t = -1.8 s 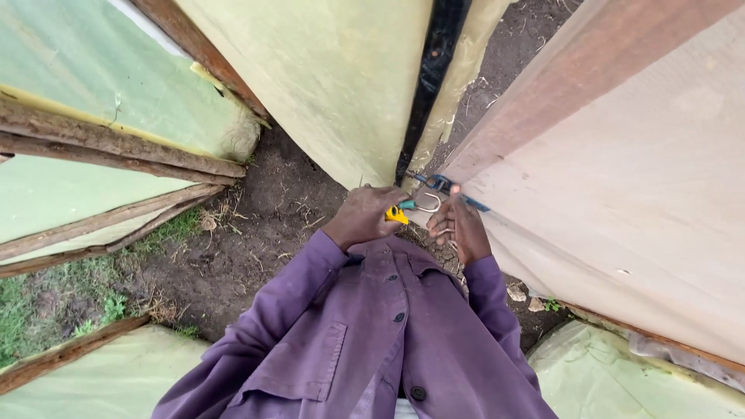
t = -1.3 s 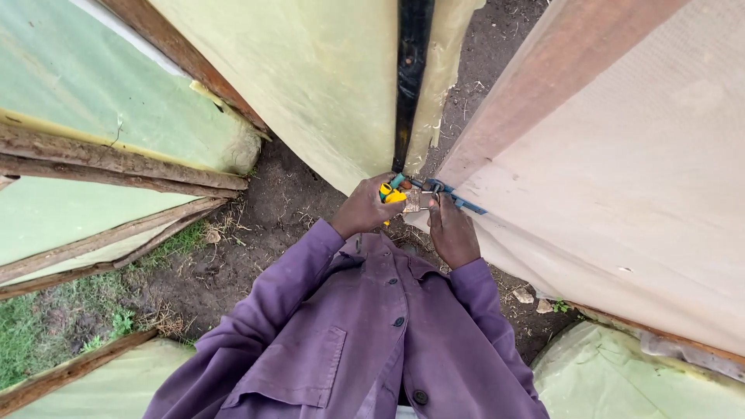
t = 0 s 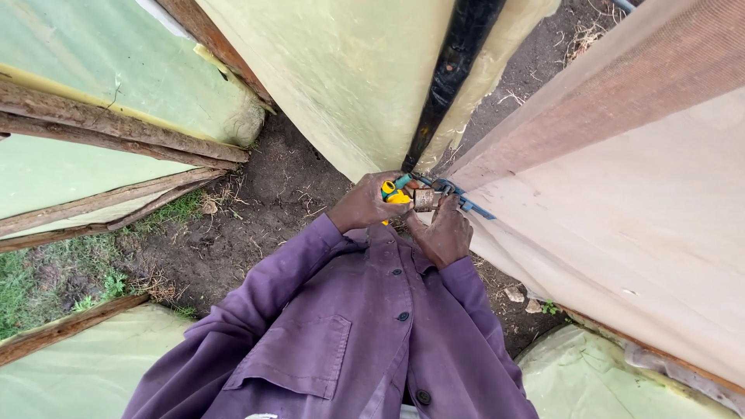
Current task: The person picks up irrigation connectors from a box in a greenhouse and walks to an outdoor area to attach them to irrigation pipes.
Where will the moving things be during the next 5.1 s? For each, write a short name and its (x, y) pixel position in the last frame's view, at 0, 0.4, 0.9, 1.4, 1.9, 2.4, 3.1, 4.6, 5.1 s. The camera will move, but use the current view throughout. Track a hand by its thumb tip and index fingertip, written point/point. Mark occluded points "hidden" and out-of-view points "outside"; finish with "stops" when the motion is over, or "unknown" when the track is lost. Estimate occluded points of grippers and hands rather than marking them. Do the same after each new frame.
metal padlock: (426, 200) (428, 198) (431, 205) (425, 203) (419, 215) (427, 209) (426, 209) (433, 205) hidden
teal and yellow valve connector: (397, 190) (399, 188) (325, 200) (341, 214) (389, 202) (394, 201) (400, 188) (404, 189) (283, 210)
teal and yellow valve connector: hidden hidden hidden (338, 240) (375, 227) (381, 220) (387, 217) hidden (295, 239)
left hand: (408, 204)/(410, 189) (413, 204)/(414, 192) (343, 220)/(338, 208) (361, 228)/(361, 214) (400, 219)/(403, 212) (407, 204)/(410, 211) (413, 207)/(414, 197) (421, 209)/(419, 195) (300, 217)/(300, 208)
right hand: (407, 213)/(443, 207) (405, 213)/(440, 207) (411, 215)/(440, 205) (439, 206)/(431, 204) (435, 203)/(437, 208) (439, 204)/(438, 202) (405, 218)/(448, 205) (411, 215)/(439, 208) (406, 221)/(419, 218)

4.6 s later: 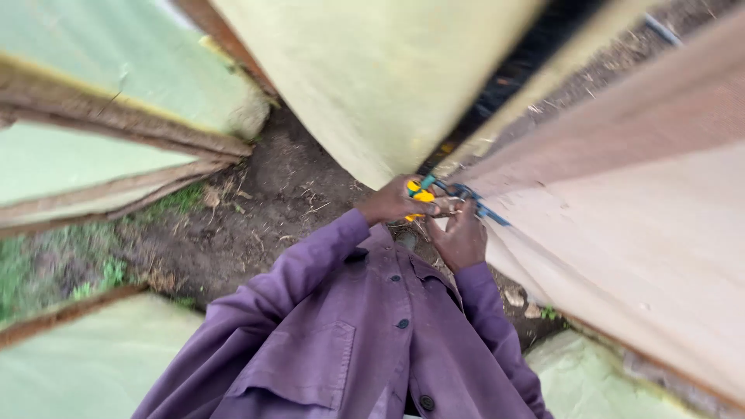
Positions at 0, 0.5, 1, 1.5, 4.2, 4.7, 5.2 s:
teal and yellow valve connector: (421, 190) (295, 204) (112, 270) (32, 317) outside outside outside
teal and yellow valve connector: hidden (305, 234) (137, 272) (47, 305) outside outside outside
left hand: (438, 211)/(436, 196) (313, 213)/(312, 204) (115, 255)/(123, 252) (19, 303)/(26, 299) outside outside outside
right hand: (426, 216)/(454, 210) (418, 221)/(431, 219) (256, 198)/(265, 193) (75, 215)/(83, 209) unknown

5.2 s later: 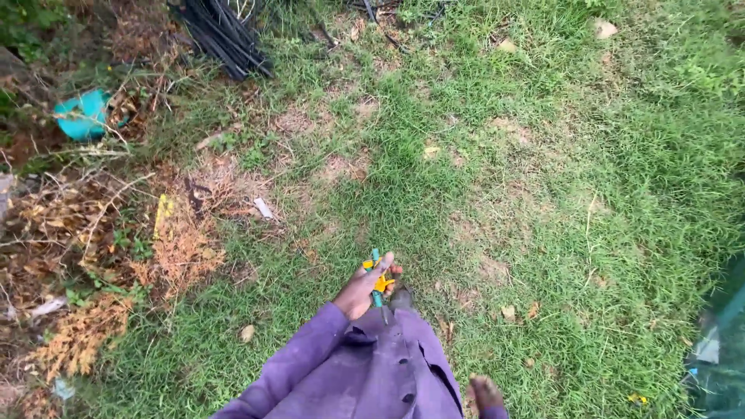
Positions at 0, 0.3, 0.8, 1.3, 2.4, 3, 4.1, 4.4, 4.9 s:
teal and yellow valve connector: (374, 261) (395, 190) (420, 61) outside outside outside outside outside outside
teal and yellow valve connector: (381, 289) (405, 214) (429, 78) (447, 4) outside outside outside outside outside
black irrigation pipe: hidden (399, 43) (399, 43) (399, 43) (399, 43) (427, 0) outside outside outside
left hand: (387, 259)/(392, 265) (406, 179)/(416, 195) (433, 50)/(434, 64) outside/(446, 2) outside outside outside outside outside
right hand: (481, 388)/(472, 366) (467, 213)/(471, 217) (431, 93)/(435, 88) outside (432, 68)/(428, 69) outside/(430, 12) outside outside outside

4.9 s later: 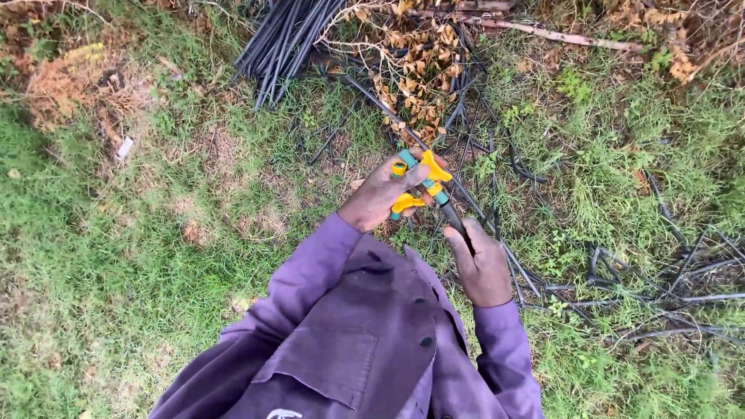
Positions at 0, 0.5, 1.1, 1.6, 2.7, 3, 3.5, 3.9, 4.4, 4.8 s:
teal and yellow valve connector: (426, 176) (407, 157) (396, 148) (365, 163) (376, 180) (380, 173) (387, 153) (386, 140) (392, 146) (405, 153)
teal and yellow valve connector: (403, 201) (384, 189) (370, 172) (336, 182) (348, 195) (352, 187) (358, 180) (360, 169) (361, 173) (368, 161)
black irrigation pipe: (458, 227) (456, 213) (435, 207) (397, 228) (392, 226) (396, 221) (401, 206) (402, 186) (403, 190) (393, 221)
left hand: (426, 167)/(440, 164) (402, 151)/(413, 148) (392, 134)/(408, 137) (359, 151)/(384, 155) (376, 182)/(398, 176) (380, 178)/(401, 168) (386, 184)/(407, 158) (389, 168)/(398, 145) (393, 178)/(404, 159) (400, 134)/(414, 133)
right hand: (448, 232)/(448, 234) (461, 214)/(438, 222) (437, 206)/(427, 190) (382, 219)/(391, 209) (378, 217)/(389, 206) (380, 209)/(388, 198) (384, 194)/(407, 187) (393, 189)/(403, 181) (395, 191)/(399, 188) (393, 186)/(389, 186)

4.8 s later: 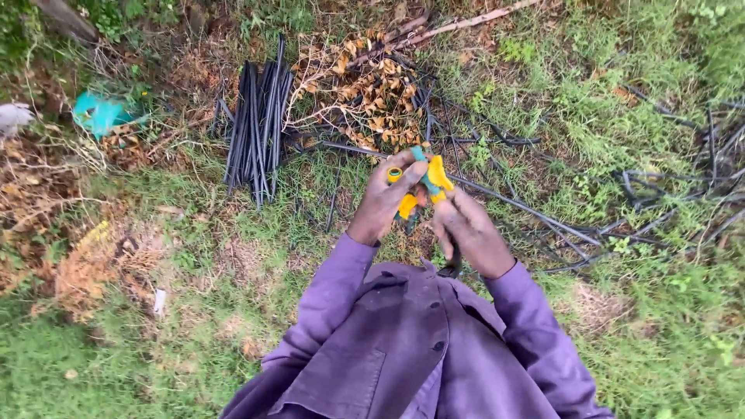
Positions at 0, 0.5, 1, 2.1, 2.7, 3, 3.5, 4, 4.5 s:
teal and yellow valve connector: (432, 176) (428, 175) (438, 184) (443, 163) (449, 162) (448, 164) (433, 171) (418, 174) (418, 177)
black irrigation pipe: (452, 239) (442, 232) (449, 231) (448, 209) (452, 208) (451, 210) (452, 212) (446, 215) (445, 217)
left hand: (423, 162)/(428, 155) (421, 166)/(428, 162) (427, 169)/(440, 161) (414, 149)/(436, 139) (391, 143)/(439, 152) (399, 149)/(438, 155) (435, 174)/(439, 163) (416, 174)/(437, 165) (414, 177)/(440, 164)
right hand: (437, 208)/(431, 210) (437, 201)/(425, 209) (452, 205)/(432, 219) (447, 200)/(441, 206) (451, 200)/(445, 204) (449, 204)/(442, 206) (443, 208)/(440, 210) (438, 210)/(435, 209) (433, 213)/(431, 212)

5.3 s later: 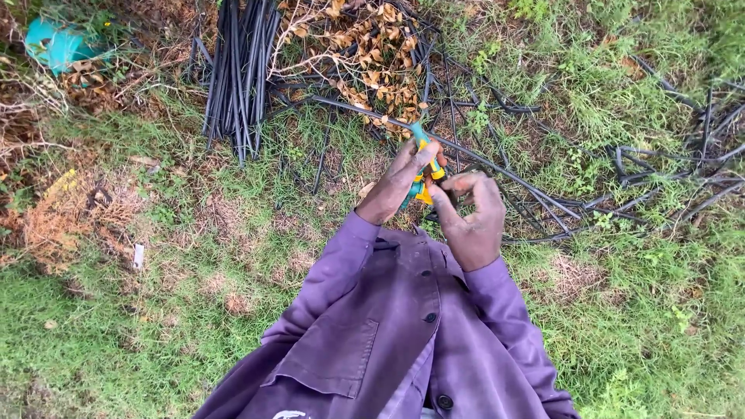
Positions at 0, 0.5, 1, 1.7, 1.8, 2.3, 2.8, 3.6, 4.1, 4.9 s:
teal and yellow valve connector: (426, 149) (448, 166) (465, 164) (433, 140) (433, 139) (434, 146) (436, 158) (419, 158) (392, 148) (412, 195)
teal and yellow valve connector: (417, 192) (432, 202) (438, 203) (457, 209) (462, 213) (470, 202) (447, 232) (440, 246) (466, 233) (493, 213)
black irrigation pipe: (442, 186) hidden hidden (438, 187) (439, 187) (446, 198) (438, 212) (427, 206) (459, 194) (464, 195)
left hand: (431, 147)/(442, 145) (440, 156)/(444, 156) (450, 165)/(458, 159) (423, 148)/(434, 152) (421, 147)/(434, 153) (424, 137)/(447, 153) (428, 132)/(452, 145) (400, 139)/(424, 145) (387, 132)/(398, 132) (413, 179)/(425, 182)
right hand: (431, 188)/(452, 189) (439, 185)/(468, 196) (460, 180)/(485, 192) (483, 191)/(495, 196) (485, 192)/(491, 195) (444, 192)/(452, 191) (436, 188)/(427, 201) (418, 204)/(421, 224) (464, 193)/(451, 195) (456, 207)/(462, 187)

